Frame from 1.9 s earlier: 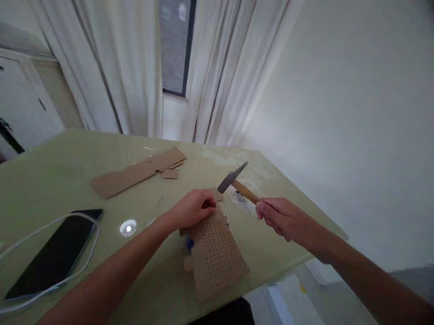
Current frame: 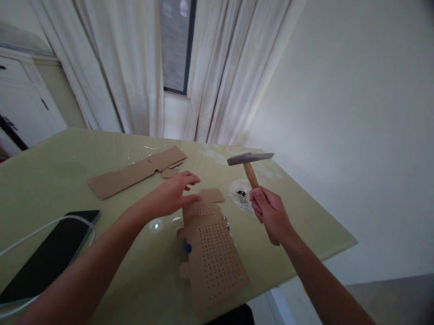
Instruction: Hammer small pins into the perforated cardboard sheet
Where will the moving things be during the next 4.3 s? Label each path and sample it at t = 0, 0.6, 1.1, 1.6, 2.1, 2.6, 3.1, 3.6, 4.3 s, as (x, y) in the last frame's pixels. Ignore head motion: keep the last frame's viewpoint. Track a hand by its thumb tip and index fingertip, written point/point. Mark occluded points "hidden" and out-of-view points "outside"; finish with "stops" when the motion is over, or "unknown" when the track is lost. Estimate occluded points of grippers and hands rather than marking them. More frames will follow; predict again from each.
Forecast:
wooden-handled hammer: (254, 182) (263, 177) (262, 178) (260, 178) (257, 178) stops
small metal pin: (159, 203) (159, 203) (159, 202) (176, 187) (215, 205) (213, 209) stops
left hand: (201, 196)/(201, 185) (160, 204)/(145, 206) (160, 205)/(148, 209) (174, 188)/(170, 186) (214, 207)/(211, 208) (211, 211)/(212, 211) stops
right hand: (254, 187)/(252, 202) (263, 181)/(248, 190) (262, 183)/(246, 192) (258, 184)/(244, 193) (255, 185)/(242, 193) stops

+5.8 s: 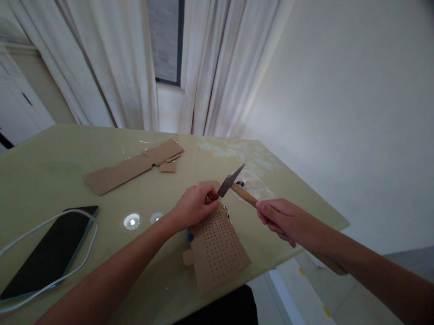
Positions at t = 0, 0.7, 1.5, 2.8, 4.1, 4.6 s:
wooden-handled hammer: (250, 199) (251, 193) (251, 196) (248, 205) (243, 212) (242, 213)
left hand: (216, 203)/(215, 203) (216, 202)/(218, 201) (216, 203)/(217, 201) (225, 214)/(218, 202) (226, 214)/(224, 191) (225, 214)/(223, 194)
right hand: (252, 203)/(266, 223) (253, 197)/(267, 218) (253, 199)/(265, 219) (248, 205)/(261, 225) (245, 213)/(254, 231) (244, 212)/(253, 233)

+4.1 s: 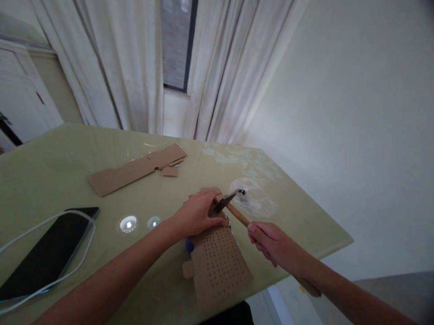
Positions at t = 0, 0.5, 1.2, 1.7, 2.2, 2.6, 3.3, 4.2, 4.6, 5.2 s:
wooden-handled hammer: (244, 221) (242, 222) (245, 218) (246, 220) (240, 225) (233, 229) (263, 174) (227, 195) stops
perforated cardboard sheet: (216, 257) (217, 257) (218, 258) (221, 258) (221, 259) (221, 260) (220, 258) (213, 240) (215, 240) (216, 235)
left hand: (227, 223)/(225, 198) (226, 222)/(224, 202) (219, 239)/(212, 207) (220, 231)/(208, 212) (219, 230)/(207, 213) (218, 228)/(208, 215) (220, 231)/(208, 212) (214, 215)/(199, 218) (217, 214)/(200, 218) (211, 197)/(201, 211)
right hand: (246, 223)/(255, 243) (245, 222)/(253, 244) (249, 220)/(255, 241) (246, 221)/(254, 243) (241, 227)/(251, 247) (234, 230)/(246, 251) (261, 179)/(254, 192) (223, 202)/(230, 207) (225, 204)/(230, 209) (227, 206)/(230, 208)

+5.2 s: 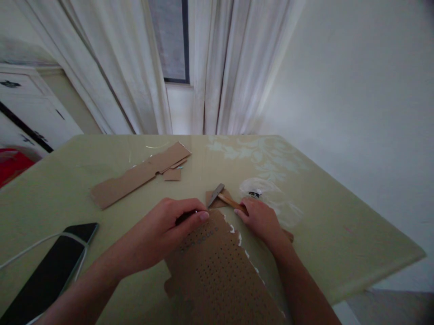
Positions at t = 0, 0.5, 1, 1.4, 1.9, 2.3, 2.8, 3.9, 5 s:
perforated cardboard sheet: (216, 268) (223, 278) (223, 255) (225, 262) (225, 263) (227, 265) (222, 266) (227, 268) (229, 265)
blue backing object: hidden hidden (192, 271) hidden hidden hidden hidden (189, 281) (194, 284)
left hand: (208, 215)/(200, 229) (210, 215)/(202, 223) (182, 234)/(184, 224) (184, 245)/(189, 250) (188, 245)/(190, 233) (191, 240)/(192, 245) (188, 243)/(189, 246) (189, 248)/(196, 249) (192, 239)/(197, 240)
right hand: (238, 210)/(242, 212) (238, 222)/(223, 223) (225, 212)/(220, 210) (224, 224)/(223, 209) (226, 224)/(219, 215) (231, 223)/(218, 216) (225, 235)/(215, 225) (220, 234)/(217, 231) (217, 226)/(216, 228)

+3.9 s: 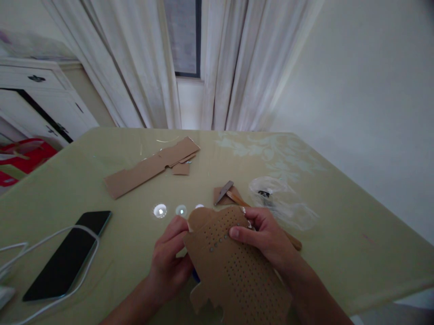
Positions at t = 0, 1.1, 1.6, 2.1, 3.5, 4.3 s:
small metal pin: hidden (208, 232) (199, 251) (162, 204) (158, 210) (158, 210)
small metal pin: hidden hidden hidden hidden (211, 252) (207, 227)
left hand: (197, 243)/(204, 244) (201, 235)/(206, 236) (191, 246)/(198, 253) (165, 199)/(163, 203) unknown
right hand: (229, 233)/(226, 229) (226, 224)/(225, 226) (226, 224)/(221, 228) (232, 214)/(224, 218) (225, 232)/(224, 230) (228, 223)/(224, 222)

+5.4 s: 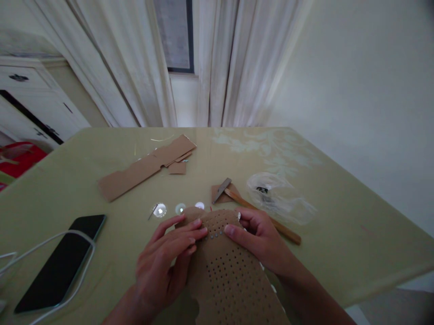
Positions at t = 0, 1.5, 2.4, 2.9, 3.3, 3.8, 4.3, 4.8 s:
blue backing object: hidden (194, 288) (195, 282) (193, 279) (194, 279) (194, 279) (194, 277) hidden
small metal pin: (153, 212) hidden (154, 214) (143, 217) (129, 222) stops
small metal pin: (197, 244) hidden hidden (112, 227) (120, 221) (129, 214) (138, 208) (145, 215)
left hand: (188, 243)/(201, 240) (161, 207)/(158, 212) (152, 203)/(151, 206) (162, 210)/(164, 213) (118, 215)/(120, 219) (116, 217)/(128, 220) (134, 210)/(140, 207) (175, 215)/(184, 211)
right hand: (226, 228)/(223, 231) (230, 224)/(225, 222) (231, 221)/(226, 218) (231, 220)/(228, 220) (232, 220)/(228, 220) (230, 218)/(225, 217) (230, 218)/(226, 217) (231, 227)/(222, 221)

